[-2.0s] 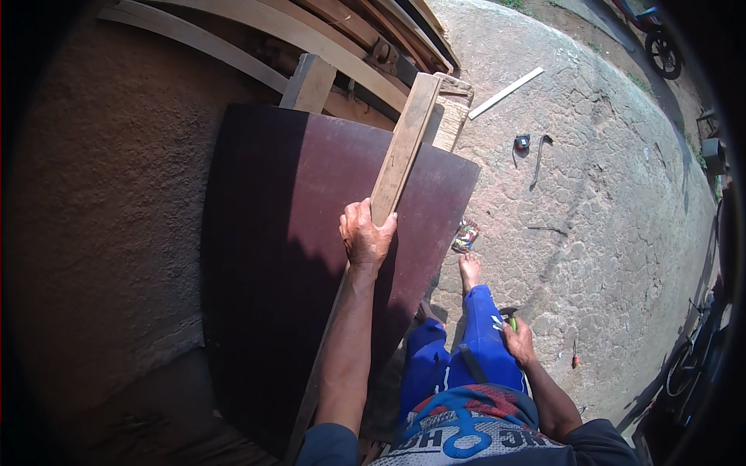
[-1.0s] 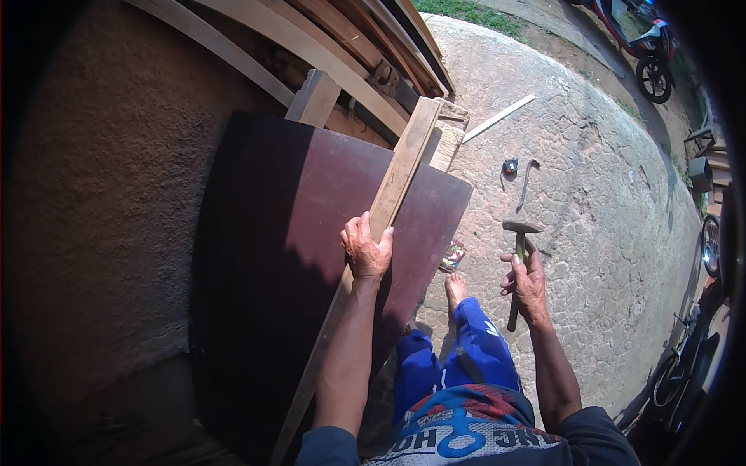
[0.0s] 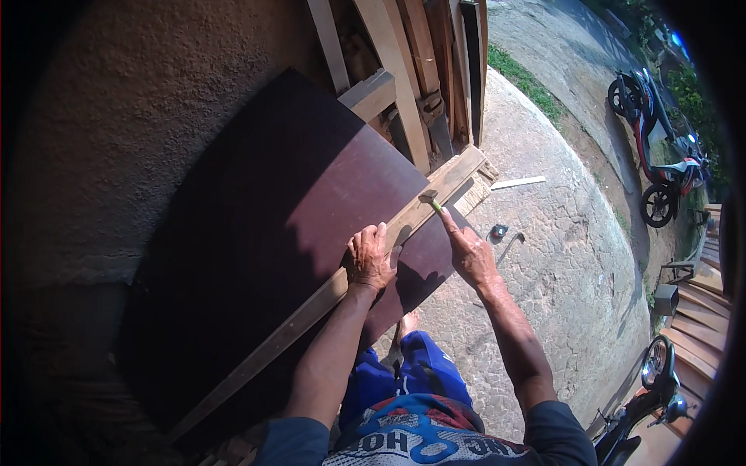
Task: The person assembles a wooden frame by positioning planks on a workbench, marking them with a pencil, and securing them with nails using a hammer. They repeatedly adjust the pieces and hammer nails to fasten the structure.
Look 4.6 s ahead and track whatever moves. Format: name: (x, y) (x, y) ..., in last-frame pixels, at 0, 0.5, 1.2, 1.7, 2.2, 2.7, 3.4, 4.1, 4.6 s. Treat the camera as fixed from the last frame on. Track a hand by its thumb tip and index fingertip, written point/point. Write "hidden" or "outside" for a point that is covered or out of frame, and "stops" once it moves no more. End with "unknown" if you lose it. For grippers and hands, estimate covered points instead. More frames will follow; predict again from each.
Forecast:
green-handled hammer: (437, 206) (441, 208) (445, 208) (455, 233) (304, 374) (302, 431) (388, 443) outside outside
long wooden plank: (332, 291) (332, 292) (332, 297) (228, 383) (210, 427) (210, 427) hidden hidden hidden
left hand: (396, 250)/(382, 224) (398, 251)/(385, 224) (398, 252)/(387, 224) (395, 268)/(370, 241) (316, 415)/(305, 412) (460, 401)/(464, 396) (509, 397)/(506, 392) (518, 449)/(515, 445) outside
right hand: (458, 242)/(443, 211) (461, 239)/(444, 208) (456, 238)/(446, 205) (453, 259)/(461, 230) (322, 382)/(305, 368) (306, 428)/(298, 429) (389, 444)/(384, 441) outside outside

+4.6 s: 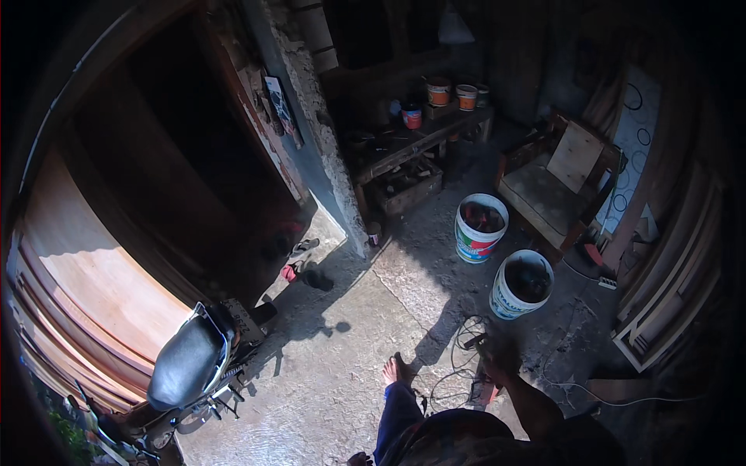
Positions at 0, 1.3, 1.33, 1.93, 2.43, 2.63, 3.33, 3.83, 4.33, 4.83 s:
green-handled hammer: (481, 351) (406, 158) (405, 158) (420, 160) (440, 147) (442, 147) (452, 146) (447, 144) (451, 142) (461, 143)
large orange lidded bucket: (438, 92) (438, 92) (438, 92) (438, 92) (444, 88) (451, 79) (465, 70) stops
left hand: (360, 447)/(363, 446) (416, 164)/(425, 171) (414, 164)/(422, 171) (410, 158)/(421, 159) (428, 147)/(436, 146) (429, 148)/(436, 147) (438, 145)/(445, 149) (435, 142)/(441, 147) (438, 141)/(446, 146) (448, 147)/(454, 145)
right hand: (483, 360)/(486, 354) (422, 152)/(418, 153) (420, 150)/(417, 151) (451, 96)/(453, 102) (455, 89)/(456, 93) (461, 80)/(461, 85) (474, 72)/(474, 76) (476, 71)/(480, 82) (458, 93)/(459, 94) (431, 105)/(431, 106)

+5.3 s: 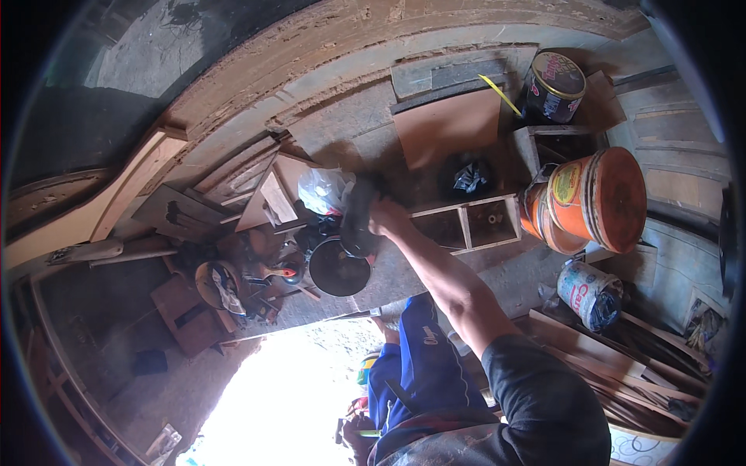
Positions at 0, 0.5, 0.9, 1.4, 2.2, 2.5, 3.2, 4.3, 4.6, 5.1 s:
green-handled hammer: (361, 432) (367, 430) (369, 432) (376, 430) (327, 388) (321, 421) (320, 441) (328, 444) (323, 450) (294, 458)
small nails: hidden hidden hidden hidden (327, 360) (315, 395) (304, 426) (312, 435) (308, 438) (277, 453)
left hand: (342, 414)/(355, 412) (347, 416)/(361, 413) (349, 420)/(363, 416) (348, 415)/(359, 411) (291, 372)/(301, 339) (284, 409)/(287, 383) (289, 433)/(285, 420) (301, 443)/(290, 423) (299, 450)/(286, 432) (277, 458)/(263, 443)
right hand: (374, 218)/(381, 205) (407, 189)/(404, 187) (406, 189)/(402, 181) (412, 181)/(408, 172) (332, 365)/(326, 357) (317, 398)/(315, 392) (305, 426)/(297, 421) (316, 435)/(313, 431) (310, 434)/(305, 429) (277, 454)/(274, 452)

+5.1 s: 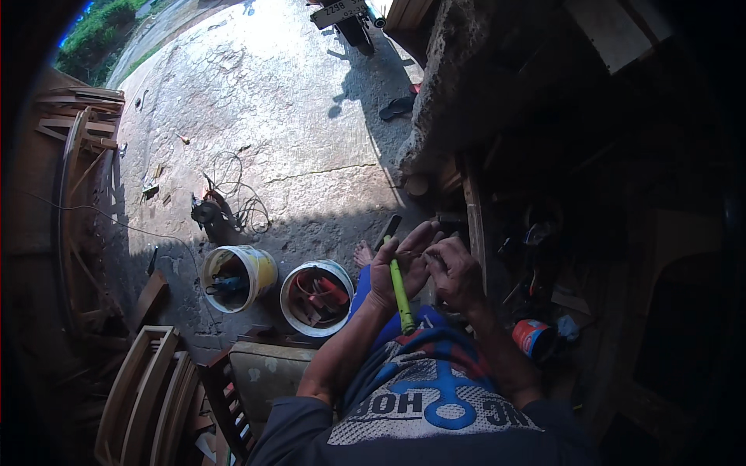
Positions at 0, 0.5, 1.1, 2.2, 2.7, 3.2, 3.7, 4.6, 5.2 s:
green-handled hammer: (396, 274) (292, 197) (213, 118) (126, 122) (108, 164) (76, 225) (66, 262) (69, 294) (68, 308)
long wooden plank: hidden hidden hidden (65, 215) (65, 215) (65, 215) (65, 215) (65, 215) (61, 287)
small nails: (423, 256) (299, 179) hidden hidden hidden hidden hidden hidden hidden
left hand: (393, 237)/(428, 224) (278, 169)/(311, 145) (200, 107)/(223, 86) (118, 126)/(122, 118) (108, 171)/(110, 167) (78, 233)/(83, 223) (70, 253)/(72, 252) (76, 334)/(77, 334) (79, 330)/(79, 331)
right hand: (429, 260)/(429, 253) (300, 186)/(301, 180) (232, 105)/(217, 112) (125, 112)/(120, 118) (104, 158)/(104, 160) (77, 217)/(80, 217) (66, 254)/(69, 253) (68, 293)/(70, 292) (67, 307)/(69, 306)

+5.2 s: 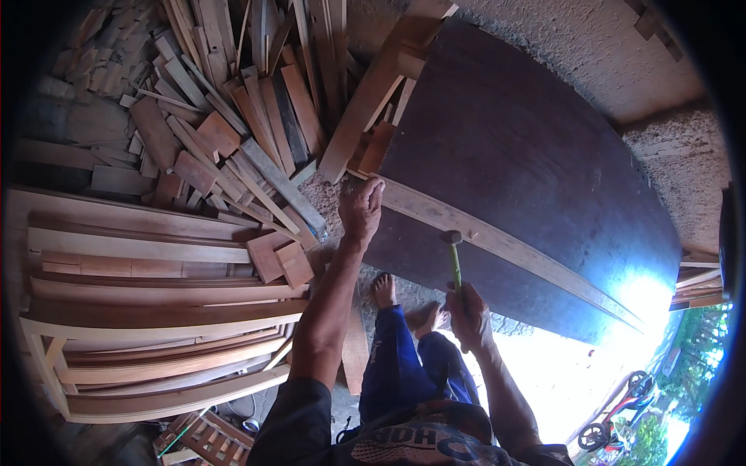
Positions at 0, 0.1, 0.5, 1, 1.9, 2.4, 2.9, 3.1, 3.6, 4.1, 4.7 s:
green-handled hammer: (456, 266) (449, 247) (412, 200) (401, 194) (540, 303) (533, 293) (536, 299) (536, 297) (426, 323) (390, 306) (395, 317)
long wooden plank: (536, 262) (541, 266) (534, 259) (534, 261) (526, 254) (517, 245) (515, 245) (518, 246) (509, 239) (466, 207) (436, 195)
right hand: (453, 295)/(453, 286) (448, 278)/(450, 267) (422, 237)/(425, 203) (416, 232)/(413, 197) (521, 298)/(519, 296) (517, 295)/(513, 293) (518, 300)/(513, 301) (518, 298)/(513, 298) (432, 314)/(430, 304) (403, 295)/(395, 284) (402, 305)/(398, 291)

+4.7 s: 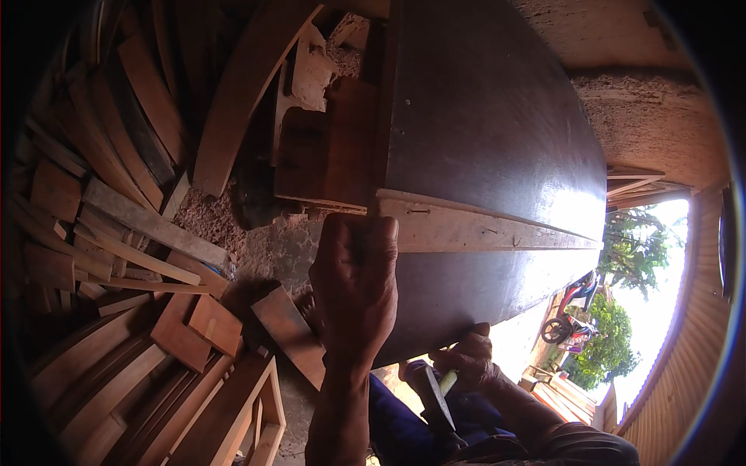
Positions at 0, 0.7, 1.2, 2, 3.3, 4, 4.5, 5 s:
green-handled hammer: (443, 387) (459, 379) (437, 355) (433, 353) (471, 342) (433, 375) (378, 385) (369, 374)
long wooden plank: (525, 235) (482, 254) (561, 261) (563, 241) (566, 224) (529, 236) (530, 236) (548, 244)
left hand: (388, 223)/(377, 226) (399, 217)/(391, 227) (387, 205)/(377, 214) (361, 214)/(352, 229) (383, 224)/(370, 236) (359, 205)/(345, 224) (361, 201)/(345, 220) (368, 226)/(354, 246)
right hand: (435, 364)/(430, 356) (441, 361)/(437, 351) (436, 351)/(433, 343) (428, 371)/(420, 343) (446, 341)/(437, 340) (421, 368)/(409, 361) (363, 379)/(356, 381) (349, 376)/(343, 382)

